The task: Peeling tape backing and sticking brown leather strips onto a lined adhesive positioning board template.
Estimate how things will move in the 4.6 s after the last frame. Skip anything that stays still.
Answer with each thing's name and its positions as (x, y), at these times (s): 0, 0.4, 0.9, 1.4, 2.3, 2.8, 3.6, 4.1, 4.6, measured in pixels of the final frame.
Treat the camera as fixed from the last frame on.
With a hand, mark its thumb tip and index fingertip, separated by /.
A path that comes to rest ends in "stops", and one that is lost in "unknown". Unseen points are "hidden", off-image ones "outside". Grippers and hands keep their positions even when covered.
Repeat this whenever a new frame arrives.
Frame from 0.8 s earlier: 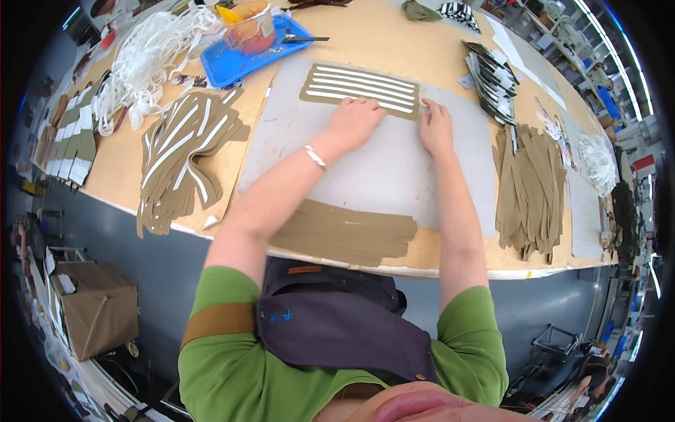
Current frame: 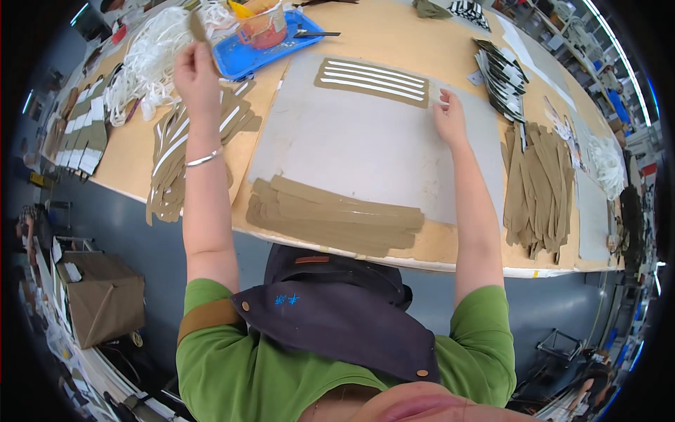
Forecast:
brown leather strip with white tape: (200, 37) (370, 154) (345, 159) (339, 153) (335, 150) (354, 160) (364, 162) stops
left hand: (200, 47)/(206, 44) (362, 168)/(367, 159) (333, 160)/(332, 148) (325, 148)/(332, 145) (320, 162)/(328, 141) (343, 173)/(332, 145) (367, 186)/(358, 154) (375, 194)/(377, 163) (376, 193)/(385, 168)
right hand: (434, 102)/(439, 91) (401, 161)/(403, 150) (353, 155)/(352, 140) (348, 157)/(348, 153) (339, 149)/(334, 144) (385, 174)/(384, 168) (375, 164)/(374, 160) (395, 172)/(392, 167) (403, 175)/(396, 168)

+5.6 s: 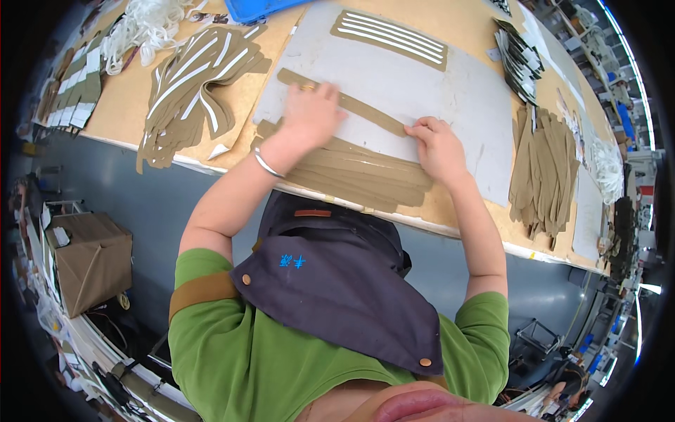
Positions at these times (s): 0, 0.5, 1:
brown leather strip with white tape: (367, 112) (374, 123) (361, 160)
left hand: (340, 113)/(335, 91) (346, 121)/(353, 113) (384, 66)/(388, 60)
right hand: (415, 139)/(410, 129) (412, 145)/(418, 139) (446, 74)/(444, 61)

